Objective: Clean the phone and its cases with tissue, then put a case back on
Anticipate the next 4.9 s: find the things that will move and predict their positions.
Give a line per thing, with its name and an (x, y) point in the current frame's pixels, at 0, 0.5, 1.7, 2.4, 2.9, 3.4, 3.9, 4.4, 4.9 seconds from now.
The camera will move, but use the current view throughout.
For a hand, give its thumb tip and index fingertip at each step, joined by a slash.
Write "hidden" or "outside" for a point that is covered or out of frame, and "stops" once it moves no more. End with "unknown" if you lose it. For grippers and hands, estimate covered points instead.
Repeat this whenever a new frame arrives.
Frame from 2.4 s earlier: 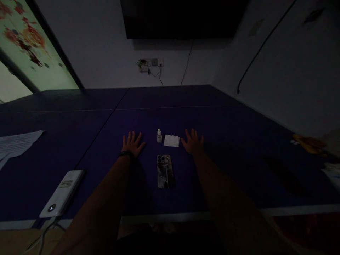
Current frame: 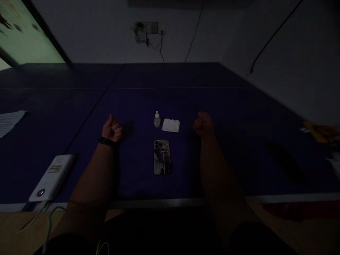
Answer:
patterned phone case: (162, 157) (162, 157) (162, 157) (162, 157) (160, 159) (169, 143) (163, 147) (165, 134) (160, 137)
blue smartphone: (162, 157) (162, 157) (162, 157) (162, 157) (160, 159) (169, 143) (163, 147) (165, 137) (160, 141)
left hand: (110, 113)/(110, 127) (117, 112)/(126, 119) (132, 117)/(136, 121) unknown
right hand: (199, 109)/(205, 120) (207, 107)/(188, 111) (188, 112)/(186, 112) (164, 131)/(171, 135) (154, 152)/(158, 143) (167, 133)/(170, 127) (168, 130)/(167, 128) (165, 136)/(161, 128) (166, 140)/(159, 133)

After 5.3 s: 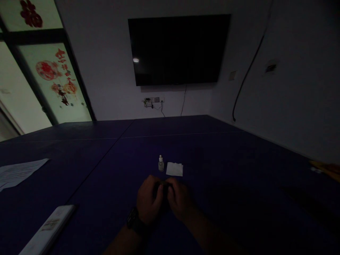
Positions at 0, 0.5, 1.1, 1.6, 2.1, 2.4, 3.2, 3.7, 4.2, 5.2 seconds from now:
patterned phone case: (164, 186) (163, 189) (164, 189) (163, 188) (164, 189) (164, 188) (164, 190) (164, 188) (163, 188) (158, 192)
blue smartphone: (164, 188) (163, 192) (164, 191) (163, 190) (163, 192) (164, 191) (164, 193) (164, 193) (162, 192) (160, 194)
left hand: (162, 185)/(164, 188) (162, 186)/(161, 194) (160, 186)/(159, 195) (160, 185)/(158, 194) (160, 188)/(159, 196) (160, 188)/(159, 196) (162, 189)/(159, 198) (163, 186)/(162, 193) (162, 184)/(158, 193) (160, 176)/(157, 185)
right hand: (168, 189)/(163, 186) (167, 189)/(163, 191) (166, 188)/(164, 192) (166, 187)/(164, 192) (166, 190)/(163, 193) (166, 189)/(164, 193) (167, 189)/(165, 194) (167, 184)/(167, 190) (165, 183)/(164, 191) (154, 201)/(159, 179)

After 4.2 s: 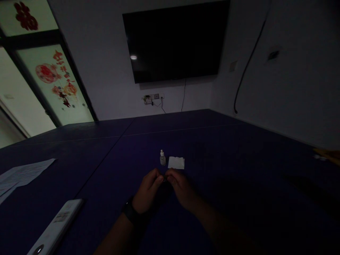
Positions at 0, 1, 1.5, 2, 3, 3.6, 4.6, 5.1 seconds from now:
patterned phone case: (164, 179) (160, 183) (162, 184) (164, 185) (166, 189) (164, 181) (161, 189) (160, 188)
blue smartphone: (164, 183) (162, 185) (164, 186) (165, 187) (168, 193) (179, 180) (184, 189) (182, 185)
left hand: (163, 176)/(161, 185) (161, 169)/(159, 178) (164, 170)/(161, 179) (167, 170)/(167, 180) (171, 171)/(166, 186) (173, 187)/(170, 178) (159, 167)/(160, 171) (155, 168)/(157, 174)
right hand: (167, 175)/(166, 183) (157, 193)/(160, 172) (161, 191)/(164, 176) (162, 189)/(163, 179) (160, 196)/(163, 190) (174, 183)/(180, 177) (180, 164)/(179, 164) (178, 161)/(177, 164)

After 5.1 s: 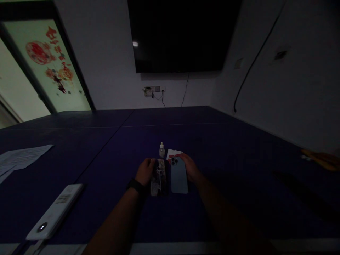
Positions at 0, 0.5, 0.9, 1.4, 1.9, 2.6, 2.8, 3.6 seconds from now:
blue smartphone: (179, 175) (177, 176) (176, 178) (176, 179) (176, 180) (181, 163) (173, 163) (166, 169)
left hand: (154, 159)/(155, 164) (151, 162)/(151, 167) (151, 164)/(151, 169) (151, 164)/(152, 165) (152, 162)/(151, 165) (156, 159)/(158, 160) (160, 157)/(169, 158) (158, 160)/(171, 164)
right hand: (177, 153)/(176, 156) (173, 158)/(173, 156) (171, 163)/(171, 159) unknown

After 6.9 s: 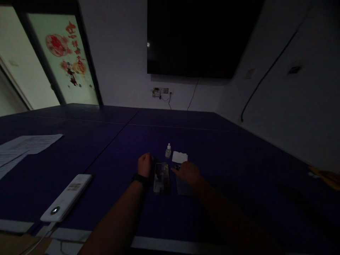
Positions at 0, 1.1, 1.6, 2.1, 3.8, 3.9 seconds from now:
white dropper cap: (169, 147) (169, 147) (169, 145) (168, 142) (181, 146) (180, 147)
left hand: (151, 152)/(152, 160) (152, 148)/(153, 153) (170, 144)/(168, 143) (170, 141)/(168, 141) (182, 146)/(180, 148) (181, 145)/(179, 147)

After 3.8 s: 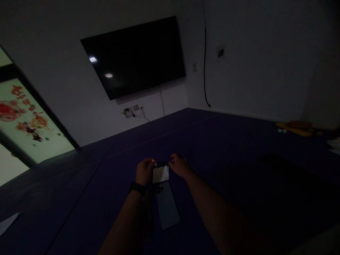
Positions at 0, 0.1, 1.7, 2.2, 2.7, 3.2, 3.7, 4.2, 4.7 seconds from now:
patterned phone case: (148, 216) (148, 216) (148, 216) (148, 216) (148, 216) (143, 216) (143, 205) (137, 204) (139, 200)
folded white tissue: (161, 174) (161, 174) (161, 174) (161, 174) (161, 174) (161, 174) (161, 174) (163, 174) (164, 166)
white dropper cap: (154, 162) (154, 163) (138, 155) (138, 161) (142, 168) stops
left hand: (156, 161)/(156, 163) (154, 161)/(155, 163) (140, 154)/(140, 155) (140, 160)/(140, 162) (145, 167)/(143, 166) (147, 192)/(137, 201) (152, 212)/(140, 196) (135, 193)/(144, 194) (131, 190)/(142, 187)

